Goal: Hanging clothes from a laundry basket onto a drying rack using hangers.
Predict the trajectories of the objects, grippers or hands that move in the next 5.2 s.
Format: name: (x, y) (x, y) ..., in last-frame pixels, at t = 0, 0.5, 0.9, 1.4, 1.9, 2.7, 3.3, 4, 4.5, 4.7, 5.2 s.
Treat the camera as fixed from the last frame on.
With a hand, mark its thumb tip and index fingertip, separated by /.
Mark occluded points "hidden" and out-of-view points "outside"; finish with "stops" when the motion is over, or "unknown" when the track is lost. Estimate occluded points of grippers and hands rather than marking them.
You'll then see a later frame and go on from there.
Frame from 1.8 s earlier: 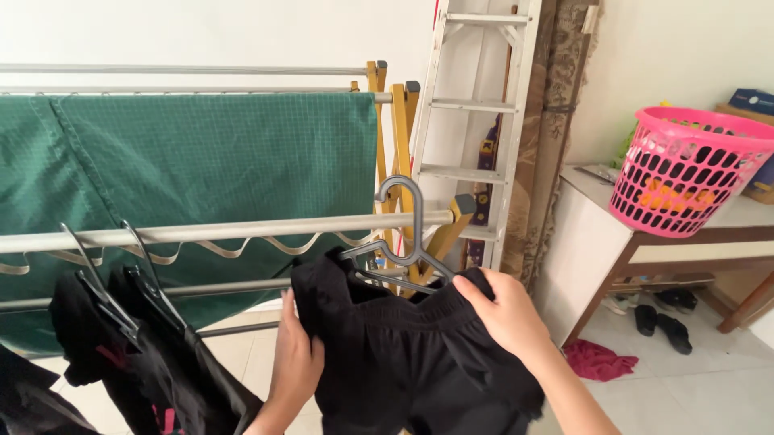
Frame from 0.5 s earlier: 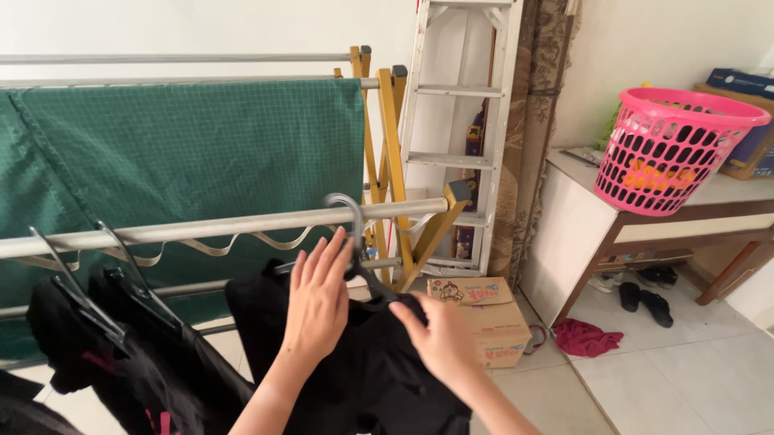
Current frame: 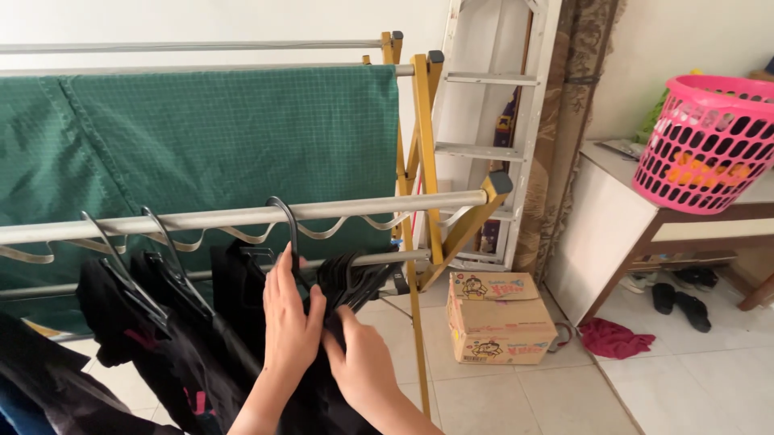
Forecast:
black shorts: (308, 381) (321, 353) stops
dark plastic hanger: (294, 263) (283, 246) (283, 246) (283, 246) (283, 246) hidden hidden hidden hidden hidden hidden
bunch of black hangers: (357, 284) (366, 289) (375, 296) (386, 298) (429, 306) (362, 288) stops
dark navy top: hidden hidden hidden hidden hidden hidden hidden (744, 128) (724, 142) (730, 113) (721, 94)
pink patterned garment: hidden hidden hidden hidden hidden hidden hidden (693, 124) (726, 88) outside outside
left hand: (317, 291)/(288, 245) (305, 296)/(271, 238) (314, 288)/(270, 236) (312, 290)/(269, 236) (315, 288)/(272, 245) (595, 324)/(592, 286) (680, 189)/(685, 162) (701, 114)/(702, 106) (708, 134)/(703, 122) (734, 111)/(709, 97) (683, 63)/(679, 75)
right hand: (323, 326)/(334, 320) (325, 357)/(311, 335) (358, 336)/(353, 310) (370, 345)/(369, 331) (438, 345)/(430, 337) (627, 324)/(623, 289) (716, 194)/(721, 169) (739, 121)/(726, 114) (731, 137)/(710, 129) (732, 104)/(720, 94) (738, 61)/(726, 68)

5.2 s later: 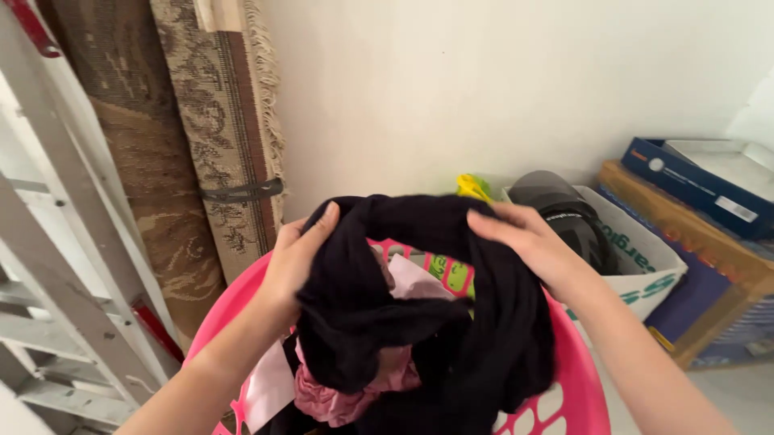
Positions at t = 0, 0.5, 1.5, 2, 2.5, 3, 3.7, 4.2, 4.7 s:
dark navy top: (423, 302) (360, 295) (277, 214) (154, 255) outside hidden hidden hidden hidden
left hand: (338, 210)/(356, 224) (356, 224)/(362, 221) outside unknown
right hand: (480, 210)/(470, 213) (408, 330)/(383, 240) (489, 193)/(489, 159) (452, 18)/(419, 23) outside unknown

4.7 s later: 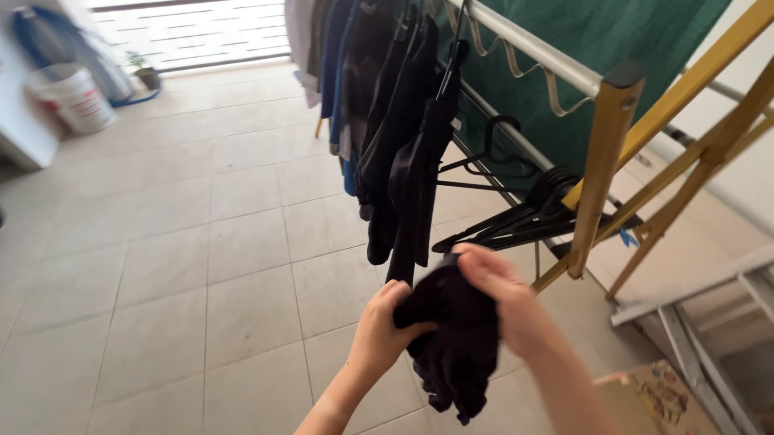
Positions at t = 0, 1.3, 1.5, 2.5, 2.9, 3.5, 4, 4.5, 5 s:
dark navy top: (457, 332) (405, 250) (394, 217) (375, 218) (335, 222) (353, 184) (364, 185) (352, 186) (333, 187)
dark plastic hanger: hidden (541, 200) (533, 221) (413, 352) (399, 344) (406, 245) (406, 240) (423, 244) (403, 237)
left hand: (424, 322)/(408, 294) (410, 232)/(412, 228) (412, 203)/(414, 204) (412, 197)/(419, 198) (387, 193)/(403, 191) (402, 168)/(409, 166) (418, 173)/(428, 173) (413, 193)/(422, 173) (388, 199)/(394, 177)
right hand: (468, 257)/(453, 261) (523, 216)/(524, 226) (507, 252)/(513, 258) (392, 420)/(403, 431) (375, 410)/(379, 421) (391, 296)/(388, 312) (398, 292)/(389, 316) (422, 300)/(421, 316) (389, 202)/(422, 225)

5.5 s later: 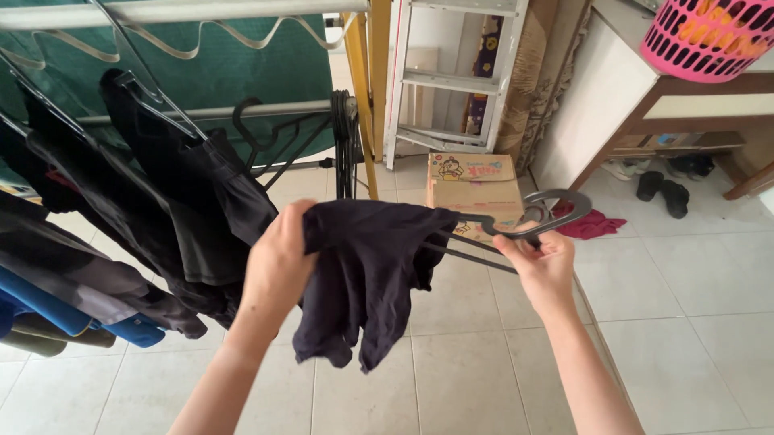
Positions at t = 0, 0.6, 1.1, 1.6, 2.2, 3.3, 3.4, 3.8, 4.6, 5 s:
dark navy top: (363, 272) (354, 239) (371, 303) (389, 286) (375, 302) (361, 304) (367, 302) (369, 290) (241, 321) (81, 263)
dark plastic hanger: (508, 238) (513, 246) (488, 251) (477, 241) (447, 217) (350, 243) (345, 236) (398, 189) (179, 227) outside
left hand: (320, 247)/(313, 206) (306, 140)/(281, 149) (353, 222)/(355, 200) (409, 222)/(408, 219) (387, 219)/(354, 231) (289, 252)/(274, 266) (275, 250)/(265, 265) (230, 267)/(215, 253) (62, 282)/(38, 261) (15, 175)/outside
right hand: (494, 241)/(505, 245) (516, 255)/(522, 259) (485, 253)/(496, 259) (467, 243)/(481, 246) (444, 279)/(459, 273) (399, 253)/(391, 226) (403, 235)/(406, 198) (471, 188)/(472, 192) (252, 244)/(263, 242) (16, 140)/(26, 135)

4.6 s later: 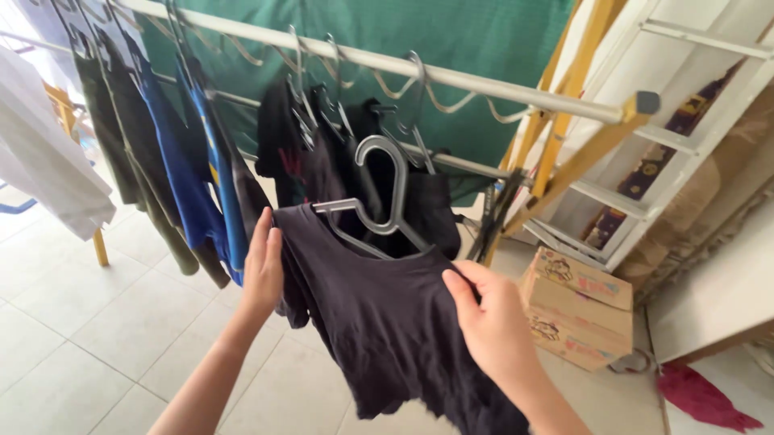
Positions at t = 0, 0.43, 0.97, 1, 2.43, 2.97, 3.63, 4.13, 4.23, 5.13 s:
dark navy top: (387, 326) (296, 224) (289, 201) (292, 206) hidden hidden hidden hidden hidden hidden
dark plastic hanger: (377, 230) (279, 86) (271, 80) (273, 83) hidden hidden hidden hidden hidden hidden
left hand: (274, 231)/(265, 208) (282, 146)/(266, 121) (292, 144)/(277, 118) (293, 145)/(279, 119) (592, 306)/(597, 289) outside outside outside outside outside
right hand: (445, 272)/(446, 274) (327, 132)/(329, 130) (302, 116)/(308, 114) (302, 119)/(308, 116) (646, 283)/(661, 266) outside outside outside outside outside

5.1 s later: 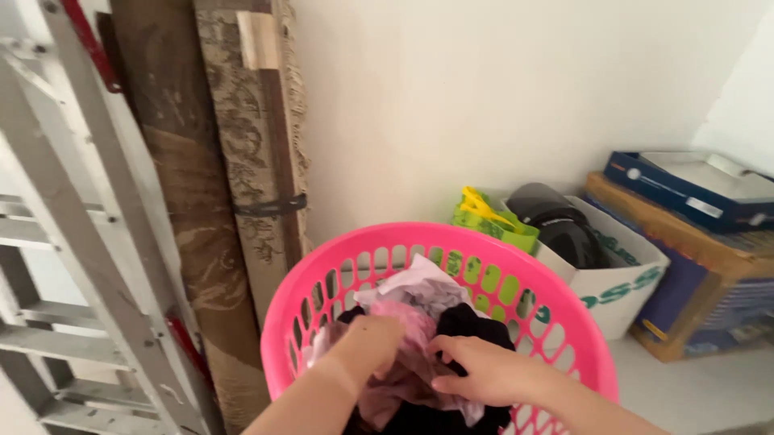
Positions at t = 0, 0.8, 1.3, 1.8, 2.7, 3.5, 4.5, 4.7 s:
pink patterned garment: (405, 324) (402, 329) (463, 276) (455, 389) stops
dusty brown garment: (405, 381) (396, 238) (377, 346) (361, 397) stops
small black garment: (474, 338) (474, 338) (474, 338) (481, 295) (487, 257) (442, 376) hidden hidden
black garment with red patch: hidden hidden hidden hidden hidden hidden (474, 244) (457, 291)
left hand: (377, 370)/(387, 342) (342, 257)/(346, 254) (373, 333)/(374, 322) (359, 290)/(373, 269) (377, 281)/(385, 277) (347, 263)/(343, 264) (394, 299)/(401, 284) (373, 284)/(372, 247)
right hand: (437, 381)/(431, 349) (437, 250)/(425, 224) (485, 175)/(483, 164) unknown

